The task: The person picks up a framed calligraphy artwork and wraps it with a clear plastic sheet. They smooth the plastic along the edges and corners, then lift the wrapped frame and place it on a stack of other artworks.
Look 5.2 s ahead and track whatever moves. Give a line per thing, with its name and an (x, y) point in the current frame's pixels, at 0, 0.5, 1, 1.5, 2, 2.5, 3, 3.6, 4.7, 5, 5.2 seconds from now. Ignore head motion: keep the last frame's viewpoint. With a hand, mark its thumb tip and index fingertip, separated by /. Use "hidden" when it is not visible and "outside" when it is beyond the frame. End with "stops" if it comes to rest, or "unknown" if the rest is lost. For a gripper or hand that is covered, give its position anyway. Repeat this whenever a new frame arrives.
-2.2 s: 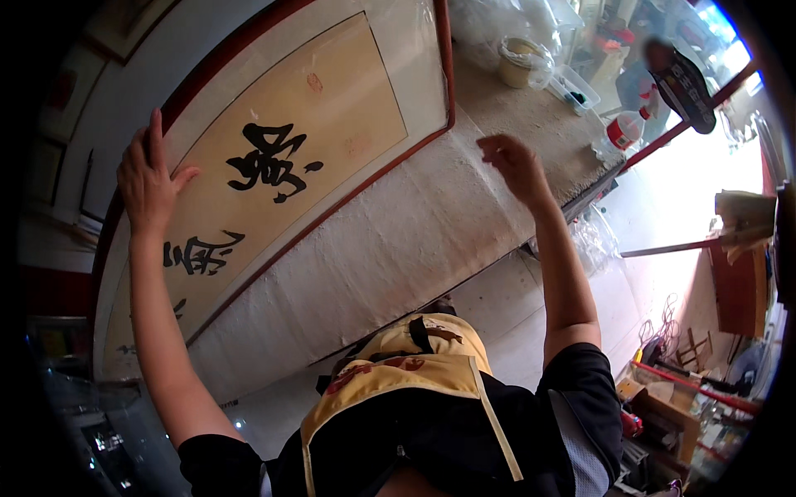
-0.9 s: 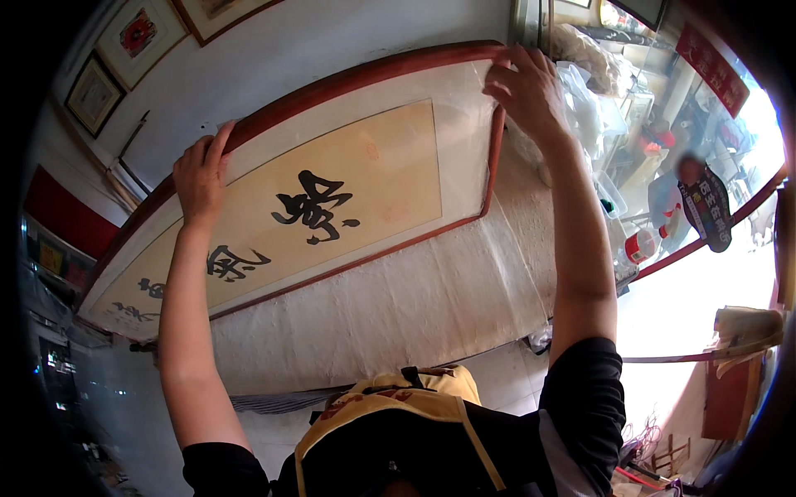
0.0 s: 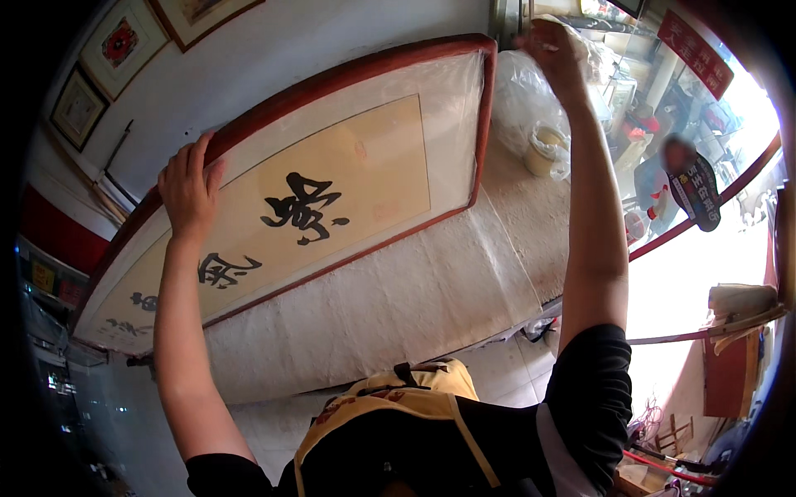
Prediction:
plastic-wrapped calligraphy in a red wooden frame: (214, 273) (193, 278) (177, 292) (176, 294) (189, 307) (215, 294) (205, 276) (171, 309) (209, 431) (195, 396) (168, 376)
left hand: (221, 160)/(210, 130) (204, 159)/(182, 122) (166, 334)/(168, 314) (214, 347)/(235, 337) (212, 331)/(223, 303) (200, 345)/(212, 327) (176, 354)/(184, 341) (181, 370)/(184, 374) (331, 466)/(334, 482) (290, 461)/(295, 480) (234, 440)/(238, 459)
right hand: (518, 43)/(535, 26) (302, 120)/(288, 57) (236, 139)/(262, 105) (159, 223)/(163, 186) (107, 280)/(117, 231) (257, 227)/(273, 200) (243, 246)/(249, 239) (200, 308)/(201, 310) (155, 364)/(161, 370) (141, 354)/(146, 356) (124, 341)/(131, 344)

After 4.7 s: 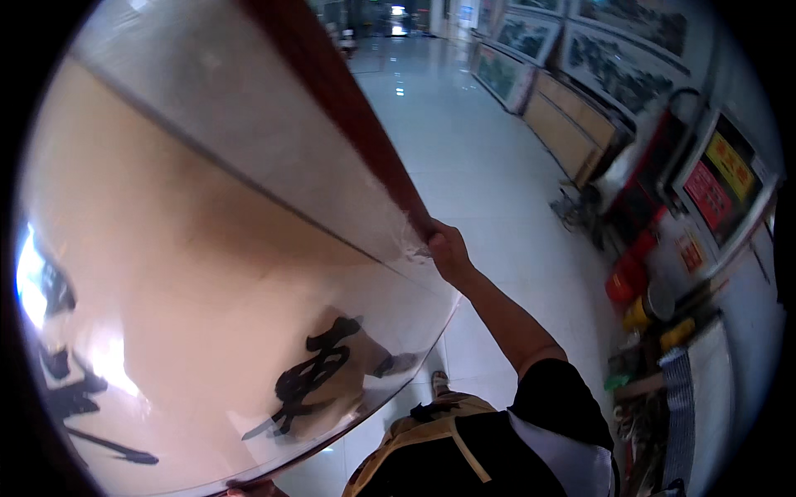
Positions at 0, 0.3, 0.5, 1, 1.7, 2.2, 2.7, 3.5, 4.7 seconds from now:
plastic-wrapped calligraphy in a red wooden frame: (292, 323) (365, 310) (410, 242) (436, 197) (454, 206) (476, 162) (491, 125) (514, 99) (537, 117)
left hand: (245, 467)/(220, 467) (252, 421)/(221, 419) (280, 362)/(247, 351) (338, 233)/(339, 217) (427, 166)/(423, 162) (452, 134)/(449, 133) (478, 104)/(475, 103) (507, 89)/(505, 89) (526, 106)/(523, 112)
right hand: (435, 235)/(420, 234) (459, 189)/(452, 194) (478, 133)/(470, 145) (475, 145)/(476, 151) (468, 297)/(476, 277) (512, 233)/(512, 224) (512, 169)/(517, 166) (538, 121)/(538, 119) (552, 129)/(552, 130)

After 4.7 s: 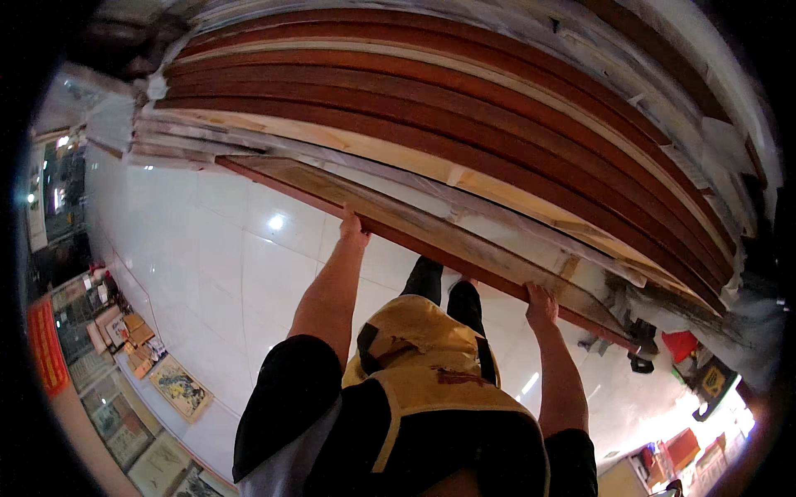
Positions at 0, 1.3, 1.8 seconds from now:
left hand: (342, 202)/(354, 209) (350, 176)/(356, 179) (341, 167)/(352, 171)
right hand: (534, 301)/(526, 284) (520, 234)/(521, 220) (505, 264)/(508, 253)

